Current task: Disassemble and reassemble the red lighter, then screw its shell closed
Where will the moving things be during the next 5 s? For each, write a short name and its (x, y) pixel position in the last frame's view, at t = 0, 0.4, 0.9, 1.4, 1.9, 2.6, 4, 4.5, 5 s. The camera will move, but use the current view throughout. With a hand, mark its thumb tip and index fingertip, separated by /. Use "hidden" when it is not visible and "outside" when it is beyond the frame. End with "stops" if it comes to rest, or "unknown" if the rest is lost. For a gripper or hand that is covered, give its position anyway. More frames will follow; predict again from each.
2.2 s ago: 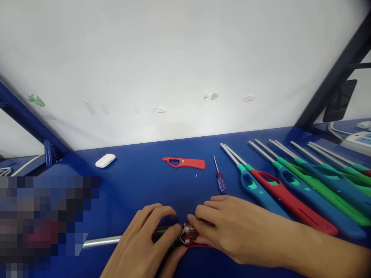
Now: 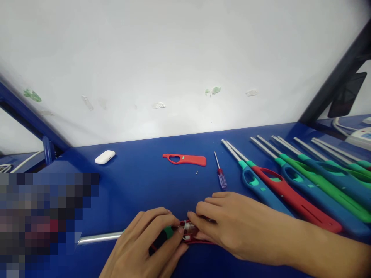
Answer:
red utility lighter body: (182, 232) (175, 234) (173, 235) (175, 235) (174, 234) (175, 234) (169, 239) stops
red lighter shell half: (185, 160) (185, 160) (185, 160) (185, 160) (185, 159) (193, 161) (182, 208) (181, 211) (186, 230)
left hand: (180, 235)/(186, 234) (151, 232)/(167, 223) (144, 234)/(154, 231) (161, 239)/(175, 220) (157, 237)/(172, 228) (160, 238)/(174, 227) (139, 217)/(149, 205) (138, 223)/(156, 208) (143, 237)/(152, 231)
right hand: (201, 231)/(198, 228) (192, 261)/(191, 217) (197, 248)/(196, 226) (196, 202)/(185, 186) (205, 175)/(196, 163) (208, 169)/(203, 166) (205, 213)/(190, 207) (201, 209)/(196, 208) (201, 241)/(196, 225)

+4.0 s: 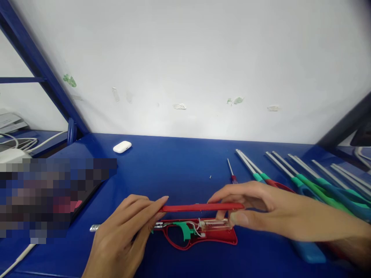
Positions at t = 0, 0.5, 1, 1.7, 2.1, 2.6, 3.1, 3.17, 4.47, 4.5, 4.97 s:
red utility lighter body: (188, 233) (188, 232) (185, 234) (184, 233) (184, 234) (183, 229) (189, 228) (188, 228) (185, 220) (185, 219) (186, 225)
red lighter shell half: (200, 207) (197, 210) (200, 229) (198, 230) (197, 230) (197, 226) (203, 224) (202, 224) (195, 226) (195, 227) hidden
left hand: (160, 208)/(171, 198) (157, 213)/(175, 202) (160, 227)/(168, 223) (161, 223)/(169, 221) (161, 221)/(170, 230) (147, 226)/(152, 216) (148, 224)/(164, 216) (147, 223)/(164, 216) (161, 231)/(165, 211) (161, 229)/(165, 211) (172, 235)/(174, 204)
right hand: (228, 215)/(209, 207) (222, 211)/(211, 210) (215, 243)/(209, 227) (212, 250)/(205, 224) (214, 242)/(208, 229) (211, 234)/(210, 227) (216, 225)/(201, 210) (215, 226)/(202, 208) (205, 233)/(194, 215) (204, 234)/(194, 211) (202, 233)/(192, 227)

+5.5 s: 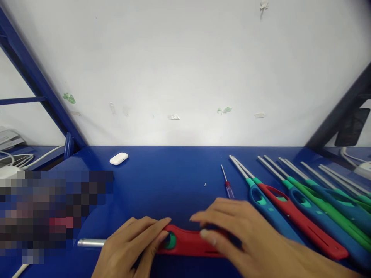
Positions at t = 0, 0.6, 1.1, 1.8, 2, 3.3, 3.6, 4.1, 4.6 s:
tiny silver screw: (205, 184) (206, 186) (212, 187) (209, 191) (208, 206) hidden hidden (207, 225) (207, 225)
small purple-handled screwdriver: (227, 184) (227, 184) (227, 184) (227, 184) (227, 184) (227, 184) (227, 184) (228, 183) (229, 166)
right hand: (204, 229)/(192, 221) (210, 185)/(210, 190) (217, 176)/(215, 181) (210, 186)/(213, 194) (208, 202)/(212, 212) (205, 220)/(219, 233) (205, 220)/(219, 232) (218, 186)/(223, 189) (225, 171)/(224, 172)

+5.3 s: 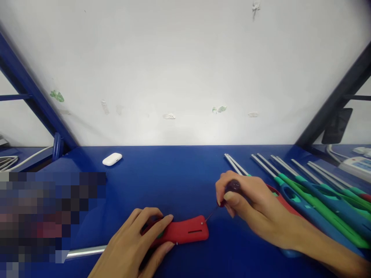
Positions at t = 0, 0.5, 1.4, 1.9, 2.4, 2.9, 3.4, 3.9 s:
red utility lighter body: (170, 233) (170, 233) (170, 233) (170, 234) (169, 234) (162, 240) (166, 239) (170, 237)
small purple-handled screwdriver: (223, 202) (223, 202) (216, 206) (213, 208) (211, 207) (197, 220) (207, 217) (223, 227)
right hand: (220, 189)/(220, 205) (217, 196)/(220, 208) (226, 194)/(208, 191) (218, 203)/(206, 191) (220, 200)/(207, 194) (218, 201)/(202, 194) (219, 200)/(197, 194) (213, 214)/(197, 204)

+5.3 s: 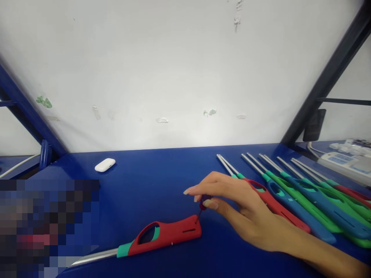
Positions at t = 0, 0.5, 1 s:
small purple-handled screwdriver: (203, 205) (199, 212) (201, 206)
right hand: (207, 201)/(185, 194) (204, 207)/(188, 205) (206, 199)/(186, 197)

